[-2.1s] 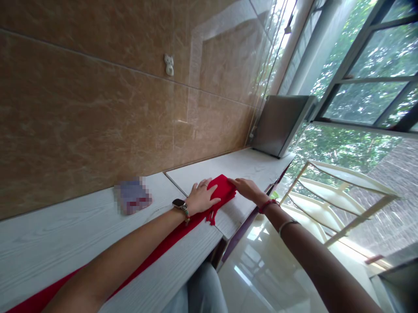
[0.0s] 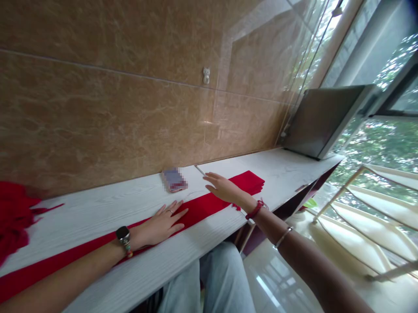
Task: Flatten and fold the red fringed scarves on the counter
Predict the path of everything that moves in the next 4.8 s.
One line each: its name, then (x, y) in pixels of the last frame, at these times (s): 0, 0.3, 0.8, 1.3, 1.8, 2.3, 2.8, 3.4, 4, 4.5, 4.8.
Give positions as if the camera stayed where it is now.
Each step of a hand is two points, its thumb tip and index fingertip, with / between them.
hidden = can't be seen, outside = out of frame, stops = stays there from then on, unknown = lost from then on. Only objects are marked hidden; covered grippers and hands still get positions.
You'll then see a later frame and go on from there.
red fringed scarf: (193, 210) (185, 216) (187, 216) (181, 219) (178, 222) (175, 222) (174, 222) (175, 220) (177, 221) (177, 220) (178, 216)
left hand: (185, 225)/(189, 211) (179, 231)/(184, 214) (178, 235)/(189, 221) (158, 229)/(170, 225) (153, 228)/(165, 221) (148, 230)/(166, 221) (158, 229)/(173, 220) (175, 214)/(170, 215) (180, 210)/(178, 210) (179, 208)/(183, 204) (180, 205)/(183, 202)
right hand: (207, 186)/(202, 178) (193, 210)/(188, 202) (197, 208)/(190, 202) (197, 207)/(190, 202) (198, 207)/(191, 203) (192, 218)/(183, 213) (185, 223)/(178, 221) (186, 224)/(184, 226) (187, 220)/(184, 221) (187, 220)/(185, 221) (188, 217)/(188, 217)

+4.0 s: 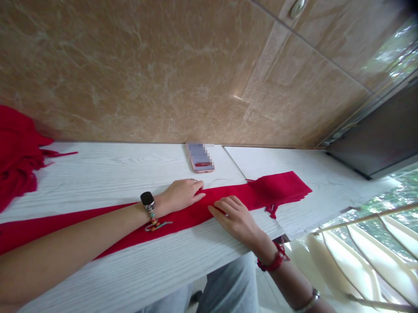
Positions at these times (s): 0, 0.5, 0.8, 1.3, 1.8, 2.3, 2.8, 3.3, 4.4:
red fringed scarf: (200, 208) (199, 206) (203, 203) (247, 183) (250, 192) (259, 189) (257, 186) (254, 187) (251, 194)
left hand: (204, 195)/(200, 193) (203, 192)/(206, 188) (207, 190)/(207, 185) (283, 150)/(286, 144) (292, 179)/(289, 164) (280, 190)/(290, 175) (262, 194)/(276, 180) (267, 191)/(283, 186) (287, 194)/(283, 177)
right hand: (215, 213)/(209, 211) (214, 213)/(210, 211) (219, 211)/(217, 211) (318, 165)/(303, 161) (307, 183)/(293, 176) (319, 176)/(305, 164) (301, 183)/(290, 175) (307, 183)/(295, 174) (285, 182)/(277, 175)

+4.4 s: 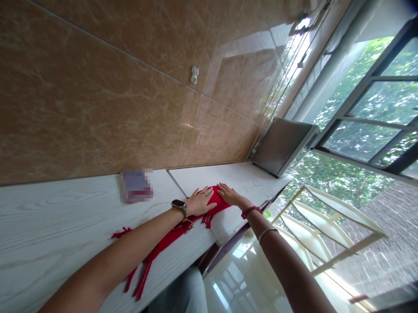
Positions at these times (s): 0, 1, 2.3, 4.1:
red fringed scarf: (195, 214) (181, 214) (213, 187) (217, 196)
left hand: (217, 205)/(215, 192) (152, 229)/(148, 229) unknown
right hand: (220, 195)/(215, 191) (164, 248)/(153, 247) (230, 172)/(226, 161) unknown

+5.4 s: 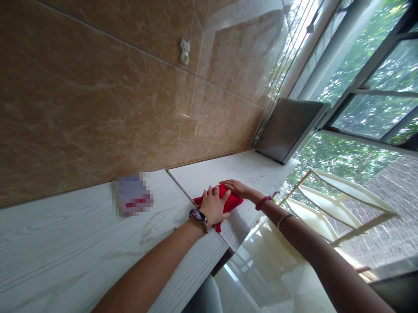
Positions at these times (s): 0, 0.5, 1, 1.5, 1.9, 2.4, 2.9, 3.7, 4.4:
red fringed scarf: (223, 201) (204, 210) (37, 307) outside outside outside outside outside outside
left hand: (229, 213)/(225, 193) (192, 224)/(207, 211) outside outside outside outside outside outside outside
right hand: (225, 190)/(219, 188) (210, 195)/(205, 191) (49, 271)/(65, 252) (48, 240)/(51, 235) outside (9, 288)/outside outside outside outside

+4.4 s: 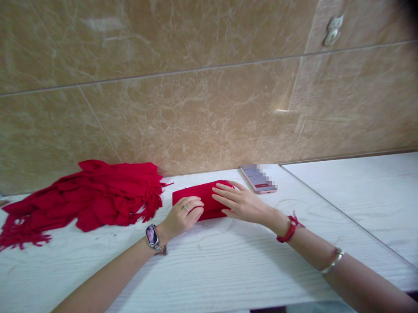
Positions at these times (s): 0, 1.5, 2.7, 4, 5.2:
left hand: (201, 211)/(204, 211) (198, 212)/(204, 200) (197, 212)/(202, 213) (184, 202)/(192, 192) (191, 212)/(195, 196)
right hand: (223, 207)/(213, 198) (220, 210)/(209, 203) (218, 208)/(218, 210) (224, 193)/(213, 192) (215, 187)/(214, 188)

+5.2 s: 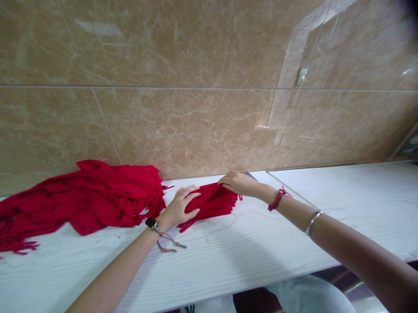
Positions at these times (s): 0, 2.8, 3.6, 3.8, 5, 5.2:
red fringed scarf: (209, 202) (209, 219) (212, 216) (210, 219) (221, 218) (216, 219)
left hand: (198, 210)/(202, 195) (179, 225)/(188, 196) (280, 211)/(274, 202) (280, 215)/(274, 203) stops
right hand: (221, 186)/(218, 188) (306, 214)/(286, 207) (310, 190)/(298, 189) (287, 196)/(284, 198) (301, 207)/(303, 211) (312, 201)/(313, 205)

